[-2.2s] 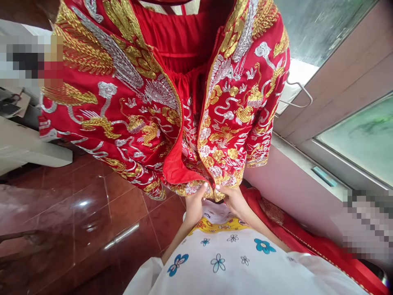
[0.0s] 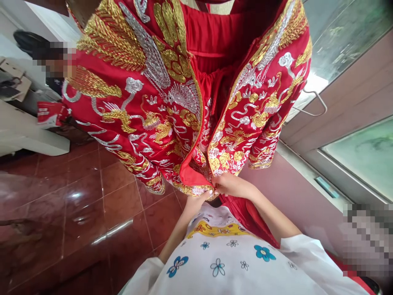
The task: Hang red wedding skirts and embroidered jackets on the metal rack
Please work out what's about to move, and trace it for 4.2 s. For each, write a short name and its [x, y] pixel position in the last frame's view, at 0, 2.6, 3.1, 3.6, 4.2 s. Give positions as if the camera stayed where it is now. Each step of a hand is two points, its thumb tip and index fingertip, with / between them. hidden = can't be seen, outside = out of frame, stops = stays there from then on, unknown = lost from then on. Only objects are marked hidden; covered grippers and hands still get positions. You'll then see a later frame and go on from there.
red embroidered jacket on red hanger: [196, 111] [204, 127] [206, 133] [208, 138] [216, 139]
right hand: [217, 191]/[216, 194] [238, 55]/[231, 77] [279, 17]/[279, 2] outside unknown

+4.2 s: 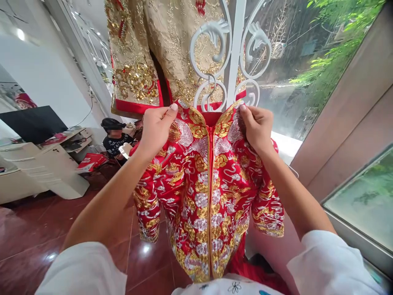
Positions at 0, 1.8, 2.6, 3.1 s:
red embroidered jacket on red hanger: [208, 188] [206, 197] [211, 233] [211, 218]
left hand: [176, 100]/[166, 125] [179, 137]/[174, 145] [183, 201]/[177, 204] [183, 176]/[172, 179]
right hand: [242, 101]/[251, 121] [234, 130]/[236, 140] [244, 200]/[253, 208] [248, 175]/[255, 180]

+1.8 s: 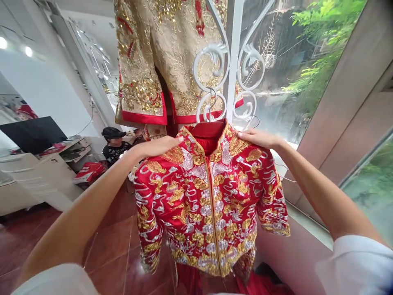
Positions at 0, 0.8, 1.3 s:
red embroidered jacket on red hanger: [210, 201] [216, 238] [216, 222]
left hand: [183, 144]/[178, 152] [187, 207]/[180, 210] [187, 181]/[176, 184]
right hand: [234, 136]/[236, 146] [247, 203]/[255, 211] [249, 179]/[256, 183]

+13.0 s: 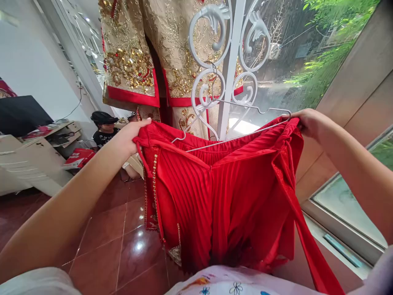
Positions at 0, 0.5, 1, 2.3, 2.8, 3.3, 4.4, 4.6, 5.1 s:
red pleated skirt: [221, 201] hidden hidden [204, 204] [200, 197] [198, 189] [190, 185] [192, 187] [197, 186]
thin wire hanger: [224, 121] hidden hidden [206, 128] [204, 127] [203, 128] [200, 127] stops

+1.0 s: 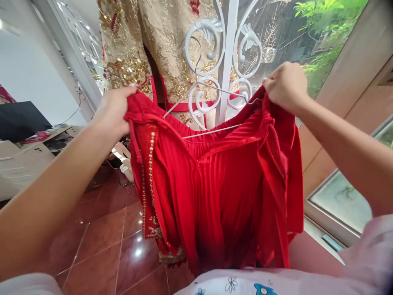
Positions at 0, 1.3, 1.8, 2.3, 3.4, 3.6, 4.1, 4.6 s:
red pleated skirt: hidden [202, 206] [199, 199] [196, 192] [189, 188] [190, 191] [196, 189] [196, 191]

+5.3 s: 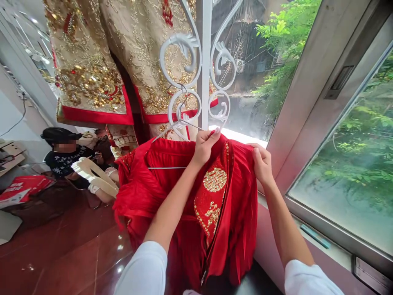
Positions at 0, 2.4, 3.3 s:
red pleated skirt: [193, 209] [187, 219] [197, 215]
left hand: [221, 125]/[209, 142] [115, 170]/[117, 166] [130, 227]/[108, 211]
right hand: [251, 149]/[241, 151] [148, 139]/[160, 145] [154, 153]/[167, 153]

